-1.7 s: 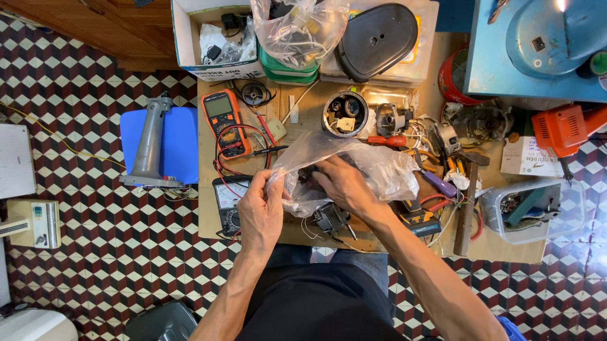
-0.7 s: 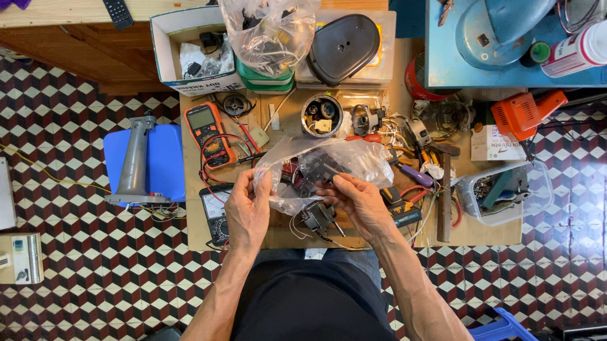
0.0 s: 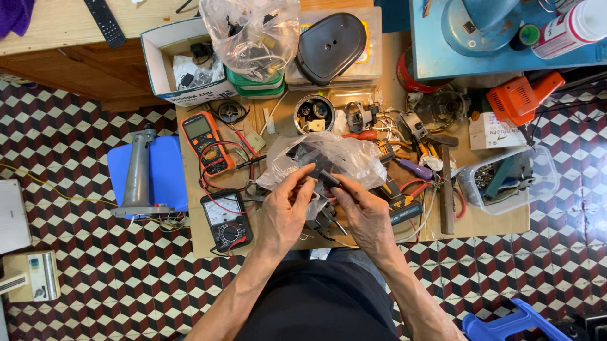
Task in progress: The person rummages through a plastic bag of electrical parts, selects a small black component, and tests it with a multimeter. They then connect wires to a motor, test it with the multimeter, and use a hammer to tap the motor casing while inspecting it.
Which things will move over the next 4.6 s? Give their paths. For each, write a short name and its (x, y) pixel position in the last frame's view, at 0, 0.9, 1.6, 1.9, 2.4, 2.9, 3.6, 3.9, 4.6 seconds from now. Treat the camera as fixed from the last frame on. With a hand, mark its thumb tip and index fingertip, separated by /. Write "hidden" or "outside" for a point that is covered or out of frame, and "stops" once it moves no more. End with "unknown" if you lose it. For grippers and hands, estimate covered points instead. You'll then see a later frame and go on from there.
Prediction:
clear plastic bag of electrical parts: (322, 163) (322, 163) (304, 181) (300, 173) (283, 173) stops
small black capacitor with metal terminals: (324, 178) (330, 174) (259, 217) (223, 238) (187, 209) hidden hidden hidden hidden
orange digital multimeter: (207, 144) (207, 144) (207, 144) (207, 144) (207, 144) (207, 154) (198, 154) stops
left hand: (312, 182)/(313, 167) (332, 178)/(330, 165) (256, 228)/(254, 219) (216, 241)/(217, 236) (173, 198)/(187, 197) (200, 192)/(197, 189) (203, 199)/(199, 184) (200, 197)/(195, 184) (202, 198)/(196, 201)
right hand: (336, 194)/(334, 175) (419, 230)/(435, 204) (321, 207)/(323, 159) (309, 187)/(298, 164) (194, 183)/(196, 176) (208, 167)/(216, 162) (196, 164)/(203, 160) (201, 163)/(212, 163) (202, 163)/(209, 159)

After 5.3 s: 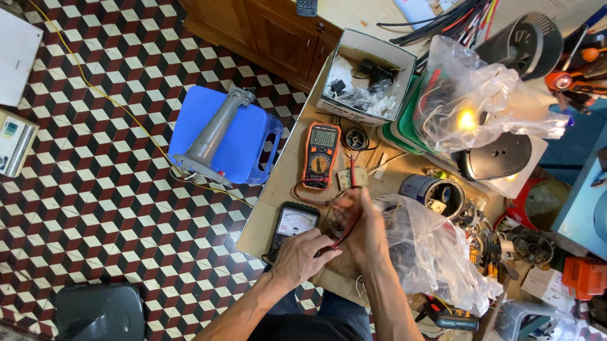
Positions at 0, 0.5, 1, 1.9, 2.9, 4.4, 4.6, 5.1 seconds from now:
small black capacitor with metal terminals: hidden (317, 249) (284, 263) (477, 297) (486, 303) (454, 290) (451, 290) (457, 297)
red multimeter probe: (353, 174) (383, 184) (370, 213) hidden (427, 258) (398, 283) stops
black multimeter probe: hidden hidden (398, 208) (476, 297) (468, 285) hidden hidden hidden
left hand: (338, 254)/(331, 245) (337, 247)/(331, 251) (294, 243)/(299, 252) (471, 292)/(477, 280) (498, 312)/(494, 288) (467, 303)/(464, 280) (463, 301)/(465, 280) (466, 309)/(473, 291)
right hand: (368, 189)/(347, 191) (387, 209)/(377, 213) (425, 251)/(406, 239) outside/(495, 311) (518, 332)/(498, 300) (502, 310)/(484, 285) (489, 315)/(469, 293) (483, 309)/(465, 291)

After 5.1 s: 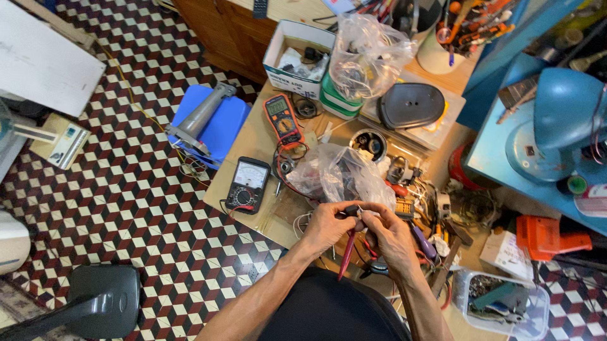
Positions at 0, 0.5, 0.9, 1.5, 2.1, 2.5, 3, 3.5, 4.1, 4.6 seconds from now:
clear plastic bag of electrical parts: (341, 176) (341, 176) (341, 176) (341, 176) (341, 176) (341, 176) (341, 176) (341, 176) (341, 176) (353, 181)
small black capacitor with metal terminals: (350, 210) (349, 213) (349, 212) (348, 212) (348, 214) (347, 214) (345, 214) (312, 187) (250, 161) (314, 169)
red multimeter probe: (347, 252) (349, 249) (350, 248) (348, 248) (348, 250) (348, 250) (346, 251) (335, 237) (281, 100) (307, 105)
left hand: (357, 219)/(366, 206) (354, 221)/(364, 206) (353, 221)/(364, 206) (352, 221)/(364, 205) (352, 223)/(365, 207) (352, 224)/(364, 208) (348, 222)/(361, 207) (323, 195)/(325, 181) (247, 151)/(258, 151) (306, 152)/(325, 163)
right hand: (367, 214)/(360, 207) (365, 215)/(359, 209) (364, 215)/(360, 208) (365, 214)/(359, 208) (365, 216)/(359, 210) (363, 216)/(357, 211) (360, 216)/(354, 210) (328, 214)/(339, 204) (278, 132)/(293, 120) (381, 205)/(387, 199)

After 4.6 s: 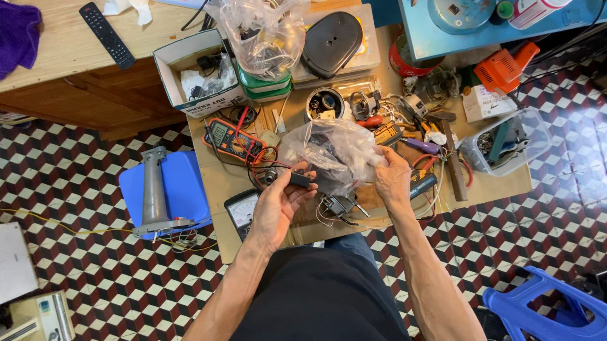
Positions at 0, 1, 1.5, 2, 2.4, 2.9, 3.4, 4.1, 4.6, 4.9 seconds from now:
clear plastic bag of electrical parts: (332, 154) (342, 163) stops
small black capacitor with metal terminals: (300, 179) hidden hidden hidden (316, 176) (326, 195) (320, 196) (246, 224) (198, 243) (176, 261)
small black capacitor with red wires: hidden hidden hidden hidden (339, 159) (354, 185) (358, 179) (331, 195) (210, 233) (187, 242)
left hand: (283, 171)/(303, 165) (307, 173)/(303, 157) (333, 165)/(331, 165) (333, 159)/(325, 149) (342, 169)/(327, 152) (350, 195)/(343, 185) (348, 190)/(341, 172) (316, 175)/(320, 175) (184, 220)/(192, 213) (163, 239)/(173, 233)
right hand: (370, 157)/(371, 147) (402, 156)/(391, 150) (405, 153)/(399, 142) (405, 154)/(399, 141) (421, 164)/(438, 143) (374, 179)/(360, 176) (369, 183)/(370, 171) (338, 197)/(339, 186) (257, 174)/(256, 168) (234, 138)/(255, 135)

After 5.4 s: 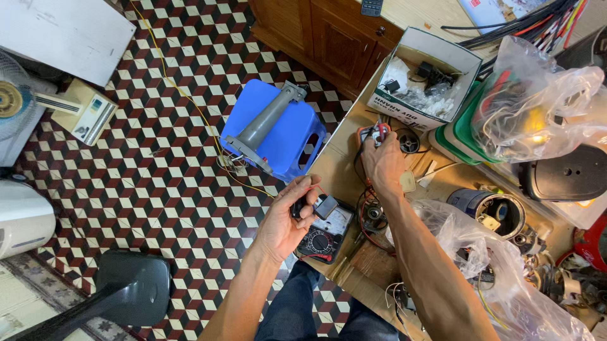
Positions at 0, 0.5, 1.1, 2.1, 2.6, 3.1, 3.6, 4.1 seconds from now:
small black capacitor with red wires: (325, 207) (347, 230) (388, 255) hidden hidden (368, 237) stops
red multimeter probe: (381, 134) (405, 212) (435, 259) hidden hidden (412, 254) stops
black multimeter probe: (370, 135) (393, 209) (423, 252) (420, 269) (405, 262) (387, 275) (383, 276) (382, 277)
left hand: (303, 182)/(315, 179) (363, 203)/(368, 195) (408, 235)/(417, 230) (418, 220)/(417, 217) (406, 222)/(404, 221) (392, 234)/(390, 234) (389, 235)/(385, 233) (389, 236)/(385, 235)
right hand: (372, 141)/(385, 140) (401, 224)/(394, 213) (428, 270)/(422, 255) (447, 279)/(447, 241) (441, 270)/(435, 238) (421, 274)/(416, 248) stops

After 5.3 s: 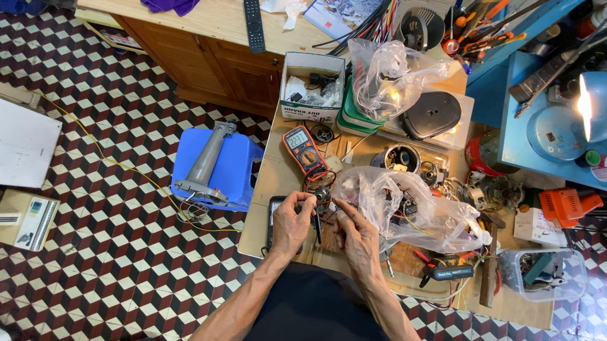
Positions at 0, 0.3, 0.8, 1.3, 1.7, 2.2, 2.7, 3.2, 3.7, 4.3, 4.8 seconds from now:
clear plastic bag of electrical parts: (410, 210) (410, 210) (410, 210) (410, 210) (410, 210) (389, 208) (382, 195) (337, 115) (294, 87) (304, 87) (304, 87)
small black capacitor with metal terminals: hidden hidden (285, 203) (326, 217) (405, 205) hidden hidden hidden hidden hidden hidden
small black capacitor with red wires: (299, 207) (295, 204) (303, 198) (344, 229) (418, 274) (417, 239) (416, 252) (416, 265) (404, 277) (433, 259) (446, 260)
left hand: (313, 197)/(313, 200) (312, 194)/(312, 198) (291, 177)/(296, 179) (340, 198)/(343, 200) (411, 188)/(416, 191) (341, 220)/(347, 172) (383, 206)/(384, 193) (335, 114)/(334, 107) (300, 93)/(298, 85) (308, 104)/(293, 76) (455, 242)/(449, 247)
right hand: (341, 216)/(335, 200) (342, 211)/(339, 200) (333, 212)/(338, 215) (351, 224)/(346, 221) (430, 275)/(426, 269) (419, 229)/(419, 210) (387, 225)/(390, 211) (422, 254)/(419, 238) (411, 268)/(409, 258) (447, 260)/(440, 255) (463, 253)/(449, 253)

